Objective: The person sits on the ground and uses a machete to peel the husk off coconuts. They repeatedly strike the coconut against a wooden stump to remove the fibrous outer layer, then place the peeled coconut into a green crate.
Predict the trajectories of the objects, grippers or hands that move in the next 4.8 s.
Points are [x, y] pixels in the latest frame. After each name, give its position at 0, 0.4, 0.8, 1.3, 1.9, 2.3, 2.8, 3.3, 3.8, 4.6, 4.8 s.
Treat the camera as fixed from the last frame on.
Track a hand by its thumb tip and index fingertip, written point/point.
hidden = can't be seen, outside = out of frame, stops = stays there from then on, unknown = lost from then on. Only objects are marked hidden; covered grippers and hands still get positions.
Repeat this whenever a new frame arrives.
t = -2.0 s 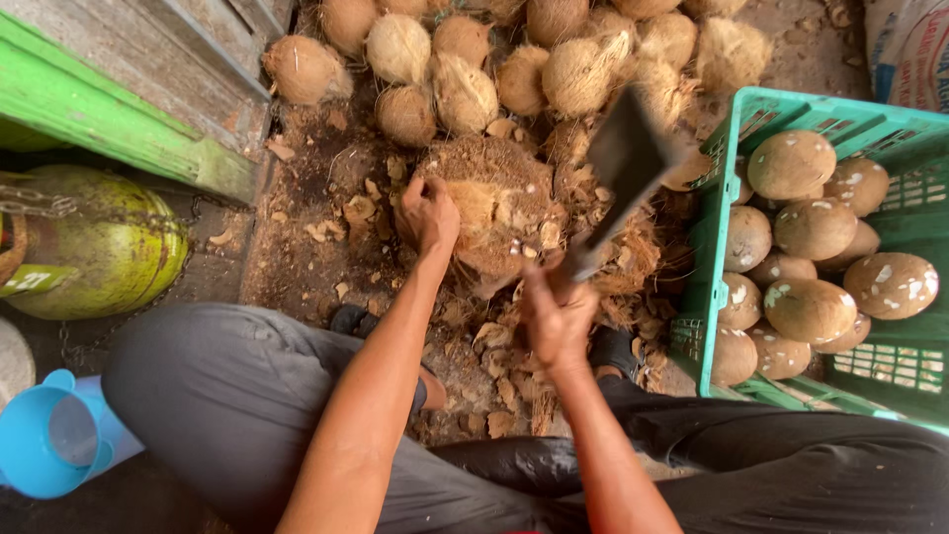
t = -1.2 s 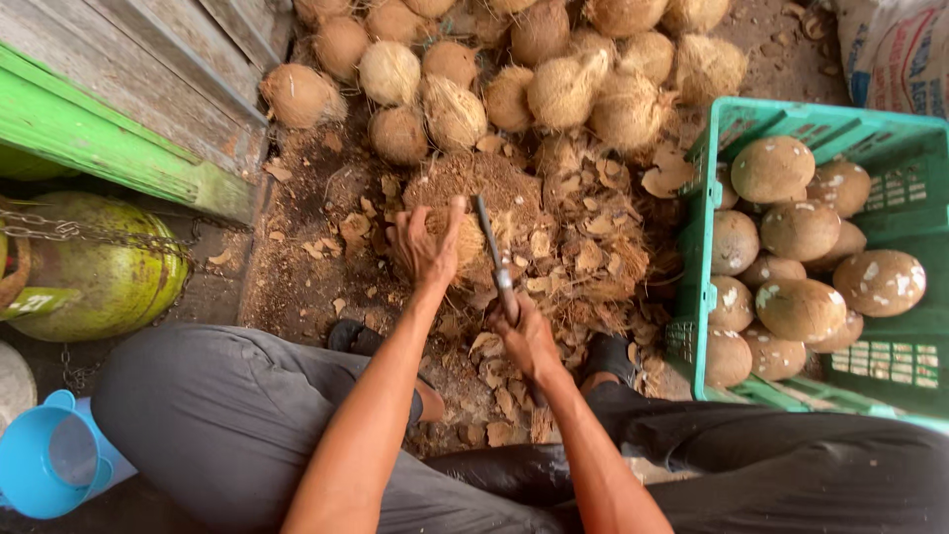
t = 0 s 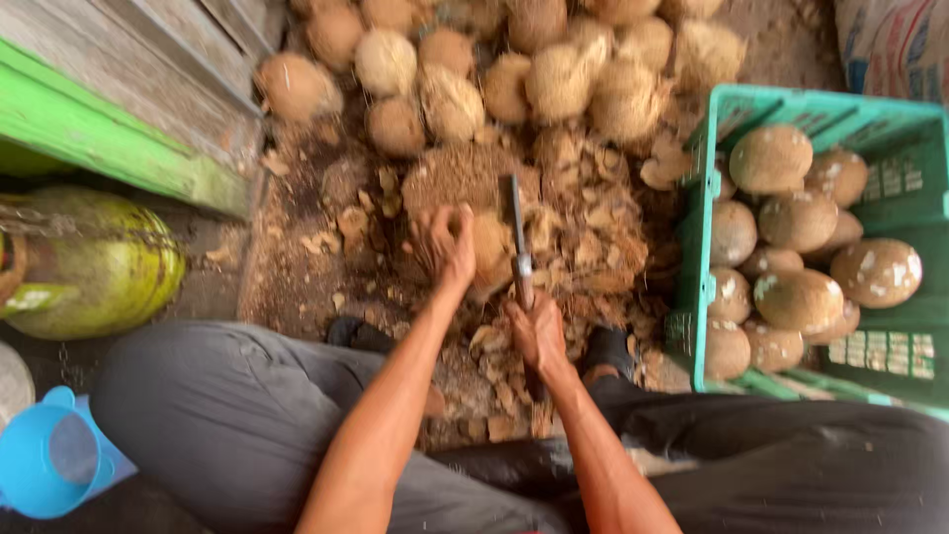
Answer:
machete with wooden handle: [522, 260] [567, 245] [513, 269] [553, 242] [550, 245] [550, 245] [550, 245] [550, 245] [555, 241] [637, 279] [664, 252]
brown coconut: [467, 246] [468, 235] [454, 234] [441, 227] [449, 225] [439, 197] [435, 192] [437, 209] [441, 239] [449, 239] [450, 238]
left hand: [469, 207]/[459, 220] [462, 200]/[458, 219] [466, 206]/[446, 208] [441, 202]/[438, 205] [478, 227]/[457, 193] [449, 168]/[437, 172] [469, 201]/[431, 170] [476, 202]/[445, 189] [462, 208]/[424, 197] [450, 200]/[435, 216] [445, 199]/[436, 216]
right hand: [502, 297]/[517, 312] [524, 290]/[532, 307] [501, 311]/[513, 321] [530, 270]/[565, 249] [490, 239]/[493, 235] [474, 311]/[473, 318] [799, 405]/[803, 392] [885, 383]/[900, 361] [543, 295]/[568, 260] [612, 303]/[621, 304] [626, 288]/[633, 294]

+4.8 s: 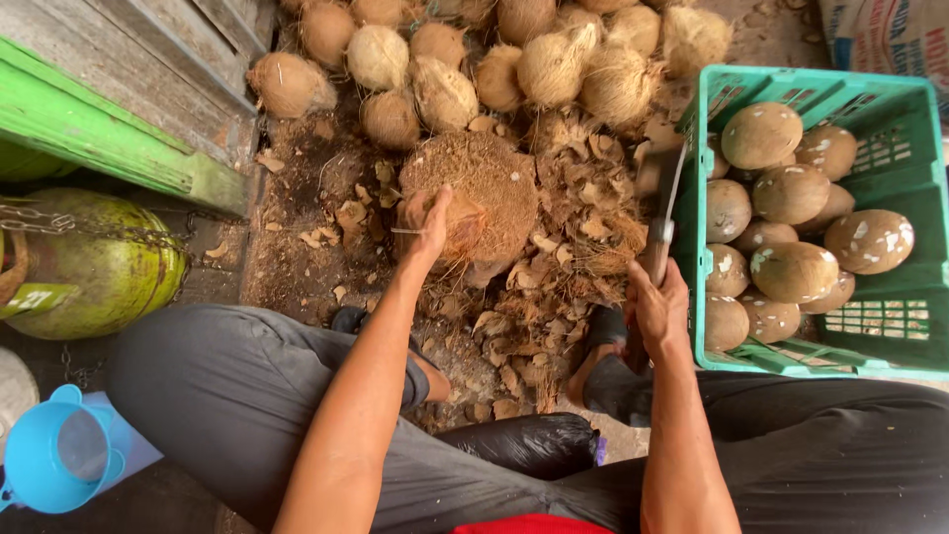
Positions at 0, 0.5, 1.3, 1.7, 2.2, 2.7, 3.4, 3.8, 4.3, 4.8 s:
machete with wooden handle: [661, 230] [516, 266] [508, 259] [517, 256] [533, 251] [522, 254] [548, 246] [510, 268] [533, 248] [564, 226]
left hand: [443, 187]/[434, 206] [445, 189]/[432, 203] [452, 189]/[438, 202] [458, 191]/[450, 213] [453, 190]/[447, 215] [447, 191]/[445, 214] [459, 193]/[457, 210] [433, 199]/[434, 209] [445, 184]/[452, 206] [448, 184]/[452, 196]
right hand: [626, 267]/[633, 272] [511, 292]/[519, 298] [504, 284]/[510, 304] [504, 277]/[513, 300] [515, 274]/[521, 288] [507, 274]/[515, 298] [518, 274]/[523, 293] [496, 286]/[508, 307] [515, 270]/[523, 293] [523, 257]/[525, 279]

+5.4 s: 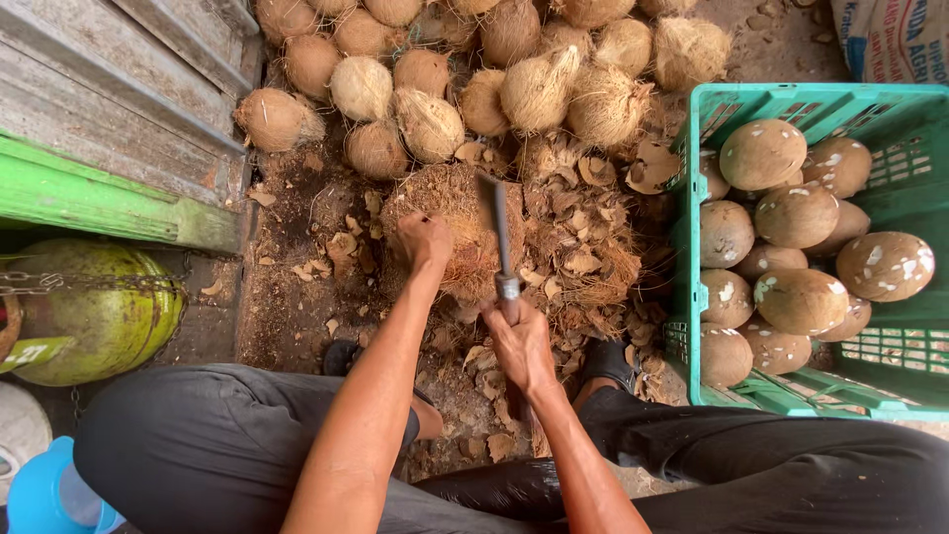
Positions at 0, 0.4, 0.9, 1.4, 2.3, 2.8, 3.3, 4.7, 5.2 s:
machete with wooden handle: [507, 276] [509, 273] [495, 290] [515, 287] [500, 299] [512, 285] [510, 294] [499, 302] [496, 313]
brown coconut: [443, 243] [447, 240] [446, 245] [440, 260] [450, 262] [451, 259] [443, 268] [444, 269] [435, 287]
left hand: [433, 219]/[436, 225] [437, 219]/[444, 221] [436, 216]/[443, 229] [435, 230]/[440, 245] [434, 234]/[444, 243] [439, 233]/[449, 241] [429, 233]/[438, 242] [434, 244]/[439, 257] [445, 250]/[428, 259]
right hand: [487, 306]/[496, 325] [484, 301]/[498, 325] [493, 311]/[496, 322] [496, 307]/[504, 311] [489, 317]/[501, 340] [493, 308]/[500, 324] [489, 314]/[509, 336] [491, 327]/[494, 335] [485, 334]/[502, 352]

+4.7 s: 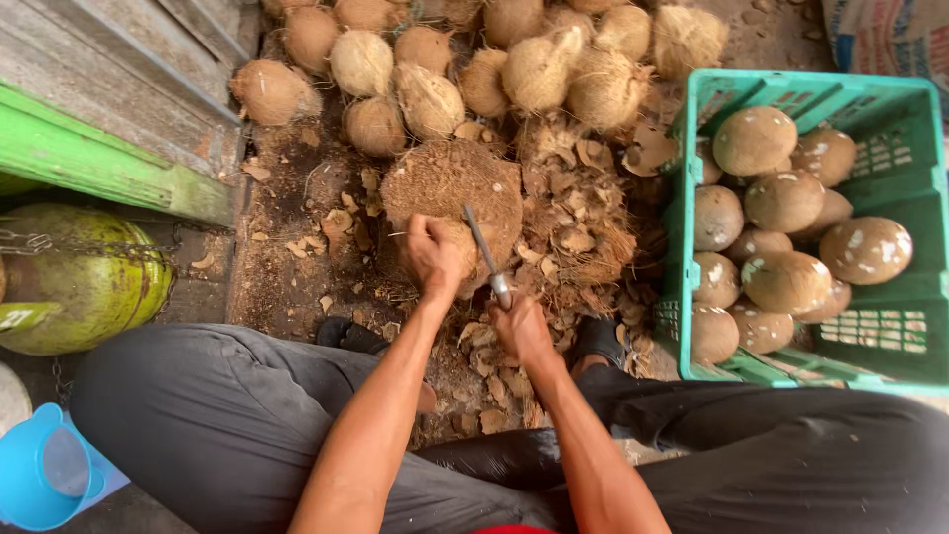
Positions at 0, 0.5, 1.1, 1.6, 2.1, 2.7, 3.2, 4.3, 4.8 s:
machete with wooden handle: [498, 282] [495, 292] [537, 257] [515, 269] [505, 274] [501, 278] [533, 266] [506, 276] [494, 290]
left hand: [434, 223]/[439, 237] [447, 228]/[429, 238] [440, 200]/[439, 216] [446, 206]/[445, 218] [447, 205]/[444, 218] [424, 212]/[427, 230] [436, 207]/[426, 220] [430, 216]/[429, 229] [424, 218]/[428, 234]
right hand: [490, 306]/[493, 314] [484, 312]/[500, 330] [502, 285]/[512, 313] [498, 281]/[511, 306] [488, 291]/[501, 312] [479, 303]/[489, 317] [493, 296]/[500, 318] [491, 297]/[500, 307] [484, 302]/[492, 322]

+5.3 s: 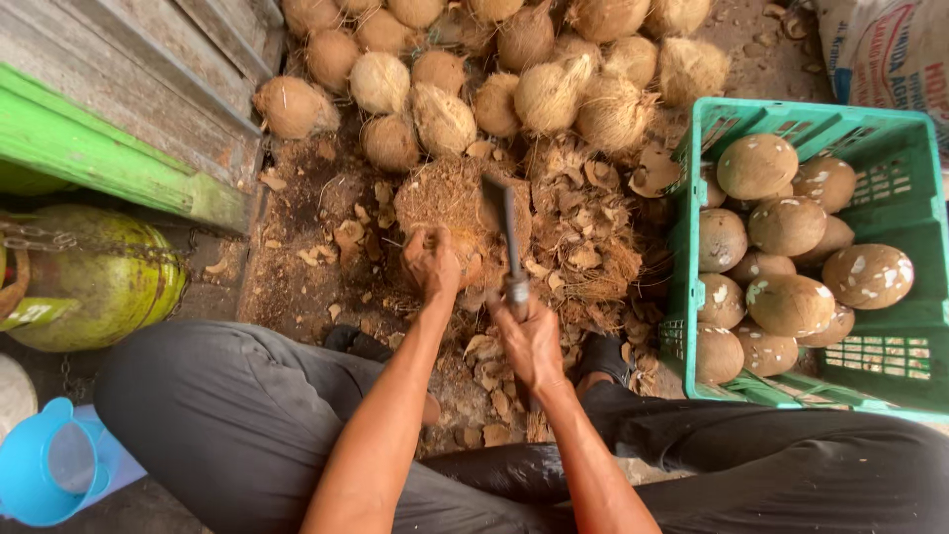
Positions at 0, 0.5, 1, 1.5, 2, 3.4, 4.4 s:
left hand: [436, 226]/[441, 242] [439, 227]/[444, 243] [438, 227]/[441, 245] [456, 223]/[453, 238] [455, 218]/[448, 237] [454, 226]/[448, 237] [442, 227]/[443, 237]

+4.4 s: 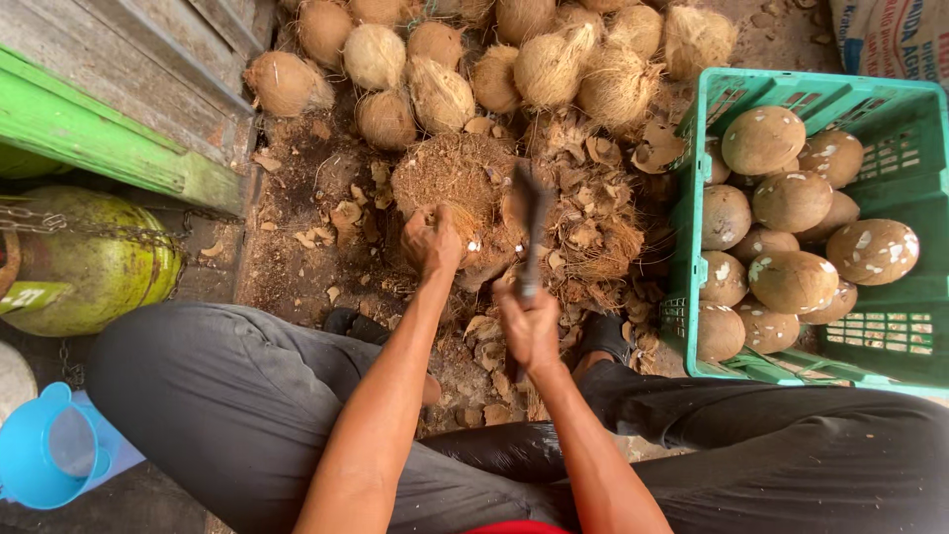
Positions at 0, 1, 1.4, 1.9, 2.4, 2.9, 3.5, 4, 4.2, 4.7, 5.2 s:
machete with wooden handle: [529, 267] [514, 272] [510, 267] [501, 272] [510, 271] [525, 254] [493, 275] [501, 268] [495, 274] [503, 288] [495, 280]
left hand: [441, 205]/[442, 215] [438, 207]/[439, 225] [450, 208]/[448, 212] [433, 203]/[428, 221] [443, 218]/[431, 222] [431, 207]/[413, 216] [432, 205]/[426, 223] [441, 213]/[433, 220] [435, 215]/[423, 227] [431, 206]/[427, 208] [429, 206]/[414, 214]
right hand: [502, 286]/[507, 309] [503, 291]/[510, 308] [494, 284]/[499, 301] [489, 292]/[499, 303] [493, 292]/[505, 300] [498, 282]/[505, 302] [485, 292]/[491, 311] [491, 287]/[490, 294] [491, 286]/[493, 295] [484, 300]/[495, 309] [481, 293]/[491, 310]

